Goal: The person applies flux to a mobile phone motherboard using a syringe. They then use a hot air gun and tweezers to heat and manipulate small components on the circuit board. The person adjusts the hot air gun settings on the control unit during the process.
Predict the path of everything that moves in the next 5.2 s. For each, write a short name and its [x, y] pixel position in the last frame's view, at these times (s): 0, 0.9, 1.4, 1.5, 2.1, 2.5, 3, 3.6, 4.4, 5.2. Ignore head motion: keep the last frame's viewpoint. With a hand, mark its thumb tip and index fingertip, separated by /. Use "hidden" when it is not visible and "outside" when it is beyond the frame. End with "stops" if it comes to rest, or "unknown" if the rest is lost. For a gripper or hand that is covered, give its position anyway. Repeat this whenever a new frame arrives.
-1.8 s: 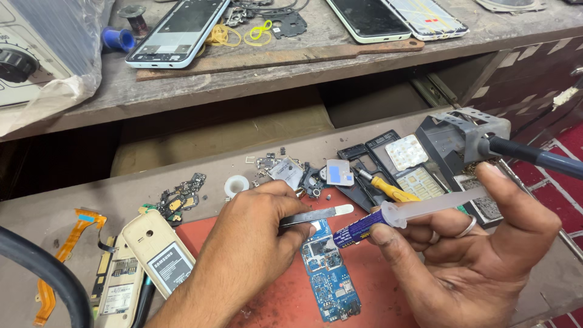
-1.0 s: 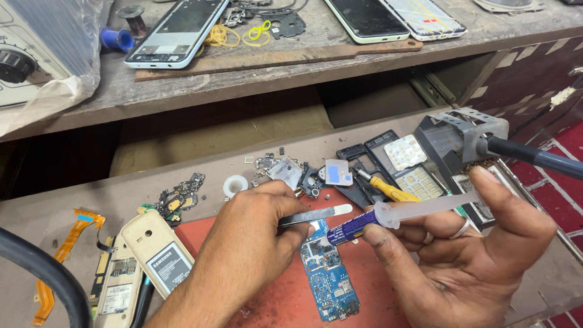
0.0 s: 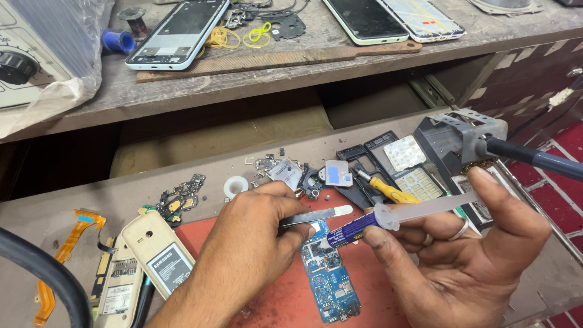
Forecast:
flux syringe with purple label: [387, 217] [391, 219] [393, 215] [391, 216] [393, 215] stops
right hand: [381, 232]/[480, 181] [381, 234]/[483, 179] [386, 230]/[487, 179] [384, 229]/[483, 179] [386, 228]/[488, 181] [387, 229]/[486, 180] [387, 229]/[490, 180] [392, 229]/[497, 178] [388, 229]/[496, 178] [388, 230]/[490, 177]

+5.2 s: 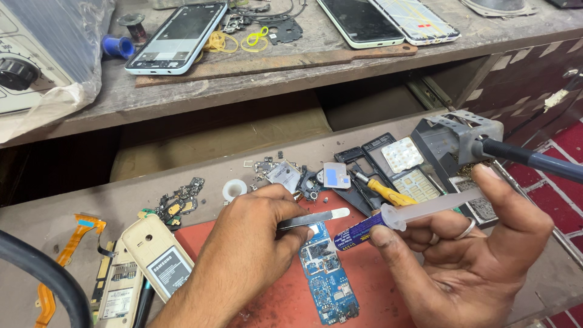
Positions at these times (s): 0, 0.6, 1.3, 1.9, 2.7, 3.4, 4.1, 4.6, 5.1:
flux syringe with purple label: [394, 218] [406, 225] [419, 226] [411, 226] [415, 231] [411, 238] stops
right hand: [386, 231]/[485, 177] [398, 238]/[502, 185] [411, 238]/[520, 181] [402, 240]/[513, 188] [411, 236]/[505, 174] [403, 243]/[493, 177] [405, 242]/[492, 176] [404, 244]/[491, 181] [404, 241]/[493, 176]

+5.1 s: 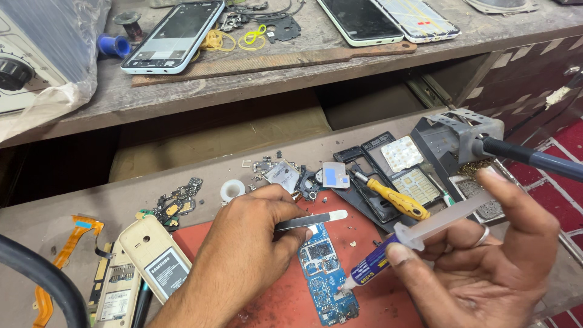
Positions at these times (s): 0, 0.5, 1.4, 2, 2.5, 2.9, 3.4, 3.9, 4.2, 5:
flux syringe with purple label: [409, 237] [410, 238] [425, 232] [417, 233] [419, 232] [419, 232] [430, 235] [424, 249] [428, 253] [434, 253]
right hand: [403, 241]/[492, 175] [404, 244]/[495, 178] [419, 235]/[513, 169] [411, 236]/[498, 171] [413, 236]/[504, 174] [414, 236]/[502, 172] [424, 240]/[526, 178] [419, 257]/[522, 205] [426, 259]/[526, 208] [426, 259]/[534, 208]

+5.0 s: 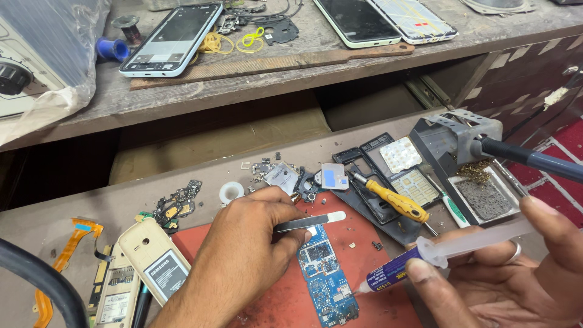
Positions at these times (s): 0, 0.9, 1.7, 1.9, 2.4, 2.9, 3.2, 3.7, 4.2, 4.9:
flux syringe with purple label: [432, 252] [434, 262] [437, 265] [434, 262] [416, 277] [416, 300] [418, 306] [424, 306] [428, 289] [403, 253]
right hand: [425, 259]/[531, 208] [427, 276]/[473, 226] [428, 279]/[471, 231] [428, 278]/[474, 229] [406, 281]/[471, 247] [399, 305]/[411, 292] [396, 306]/[412, 295] [411, 306]/[421, 295] [411, 290]/[429, 278] [397, 259]/[489, 196]

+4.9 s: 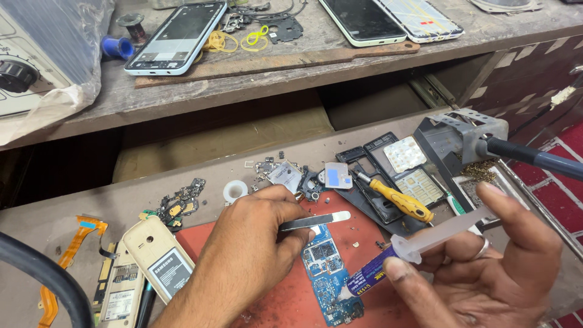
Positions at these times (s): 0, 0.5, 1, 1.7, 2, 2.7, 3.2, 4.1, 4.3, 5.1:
flux syringe with purple label: [406, 250] [395, 240] [397, 237] [398, 234] [394, 239] [393, 246] [392, 247] [400, 246] [450, 223] [432, 197]
right hand: [400, 256]/[493, 193] [389, 248]/[459, 171] [391, 246]/[464, 168] [393, 241]/[473, 171] [389, 247]/[475, 181] [389, 254]/[484, 194] [387, 257]/[481, 199] [396, 254]/[498, 192] [448, 239]/[513, 189] [432, 200]/[449, 199]

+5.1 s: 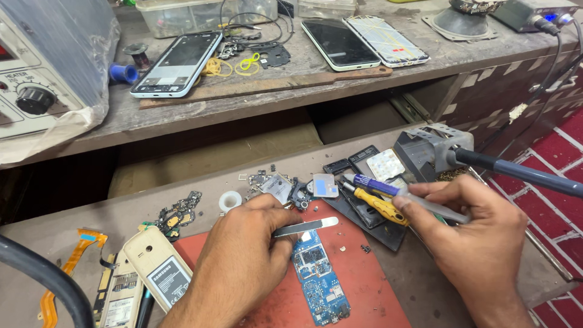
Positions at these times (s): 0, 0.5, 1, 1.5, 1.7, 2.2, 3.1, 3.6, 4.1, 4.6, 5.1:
flux syringe with purple label: [404, 195] [408, 195] [473, 237] [473, 237] [473, 237] [473, 237] [473, 237] [473, 237] [473, 237] hidden hidden
dark tweezers with silver end: [293, 230] [294, 213] [372, 215] [379, 137] [341, 122] [340, 124] [356, 155] [354, 174] [358, 164] [302, 165] [291, 176]
black hot air gun handpiece: hidden hidden [198, 128] [198, 128] [198, 128] [198, 128] [235, 137] [234, 105] [272, 148] [235, 145] [207, 157]
left hand: [289, 238]/[300, 217] [307, 222]/[312, 202] [353, 238]/[369, 215] [306, 155]/[304, 140] [298, 136]/[299, 112] [305, 131]/[304, 123] [234, 151]/[226, 158] [235, 127]/[214, 125] [245, 160]/[260, 141] [264, 214]/[239, 208] [273, 206]/[217, 130]
right hand: [407, 199]/[422, 198] [418, 193]/[427, 183] [368, 236]/[357, 204] [353, 137]/[346, 130] [319, 138]/[324, 101] [320, 137]/[331, 115] [328, 151]/[336, 141] [322, 166]/[329, 156] [320, 182]/[318, 129] [275, 179]/[268, 151] [245, 189]/[235, 169]

